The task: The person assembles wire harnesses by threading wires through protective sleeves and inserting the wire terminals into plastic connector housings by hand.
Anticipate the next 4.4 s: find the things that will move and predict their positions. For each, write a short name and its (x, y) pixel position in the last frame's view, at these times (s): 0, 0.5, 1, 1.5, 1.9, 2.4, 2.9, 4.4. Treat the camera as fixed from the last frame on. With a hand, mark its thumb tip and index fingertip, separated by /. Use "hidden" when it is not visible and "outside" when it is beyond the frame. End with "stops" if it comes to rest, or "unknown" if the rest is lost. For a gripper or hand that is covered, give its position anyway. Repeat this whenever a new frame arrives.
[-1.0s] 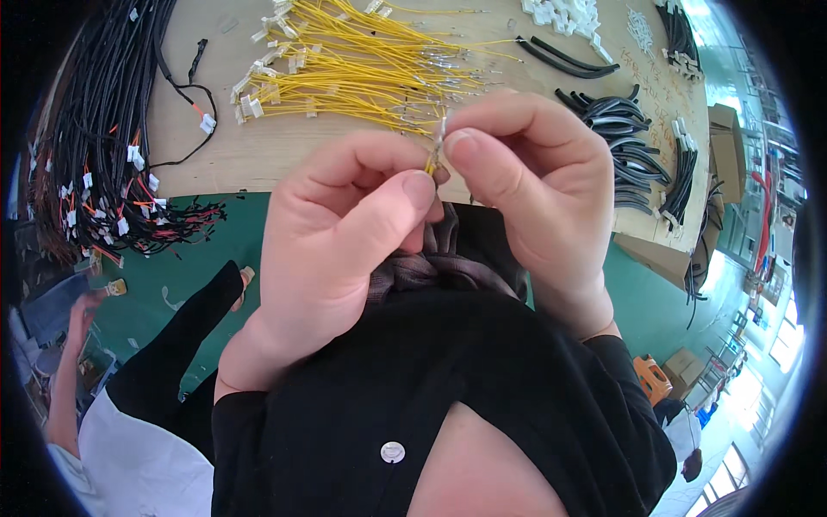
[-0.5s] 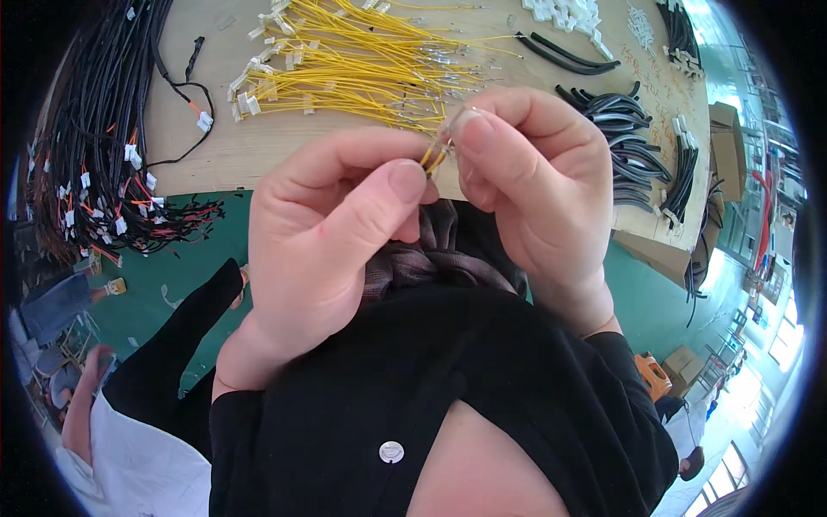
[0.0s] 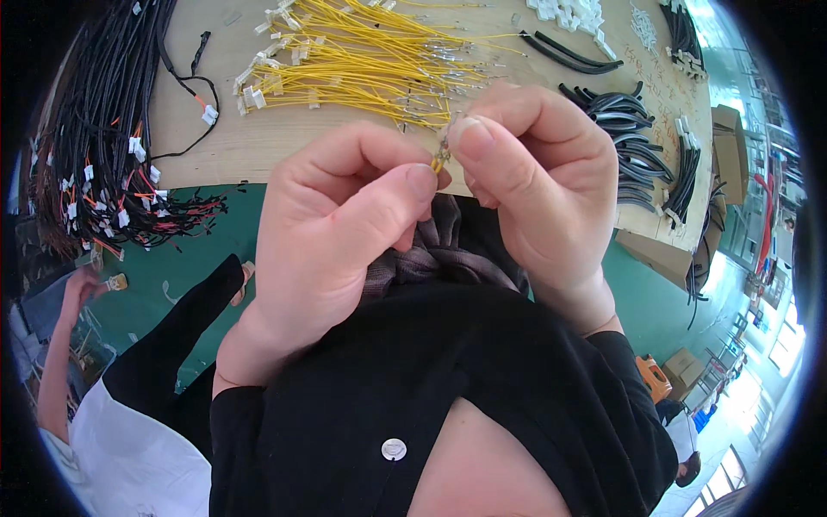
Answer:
yellow wire pair with metal terminals and black sleeve: (437, 164) (421, 171) (386, 137) (395, 127) (422, 153) (425, 162) (420, 160) (434, 171)
white plastic connector housing: hidden hidden hidden (517, 10) (490, 113) (504, 97) (471, 108) (466, 137)
left hand: (420, 175)/(430, 178) (410, 188)/(415, 187) (366, 156)/(374, 150) (385, 136)/(390, 136) (405, 167)/(405, 168) (411, 178)/(410, 173) (404, 173)/(408, 167) (411, 187)/(429, 173)
right hand: (473, 139)/(469, 145) (445, 127)/(448, 150) outside (531, 20)/(511, 4) (519, 91)/(471, 92) (534, 109)/(473, 60) (504, 108)/(466, 65) (488, 135)/(465, 99)

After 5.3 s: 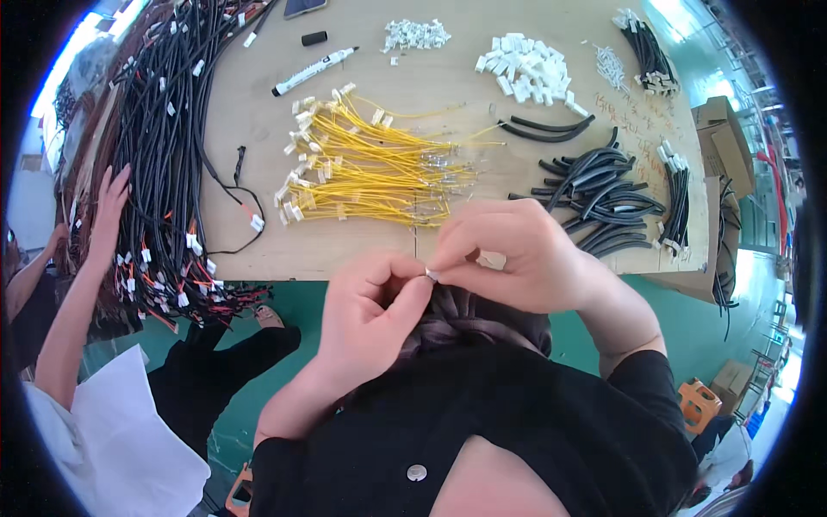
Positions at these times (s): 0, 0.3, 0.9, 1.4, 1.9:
yellow wire pair with metal terminals and black sleeve: (428, 273) (421, 244) (419, 222) (416, 191) (433, 201)
white plastic connector housing: (440, 232) (439, 230) (448, 253) (385, 176) (400, 196)
left hand: (421, 284)/(428, 279) (418, 246)/(427, 240) (441, 263)/(440, 252) (352, 171)/(366, 144) (363, 196)/(377, 173)
right hand: (458, 274)/(449, 260) (406, 88)/(404, 77) (400, 75)/(389, 72) (437, 210)/(441, 189) (442, 220)/(458, 209)

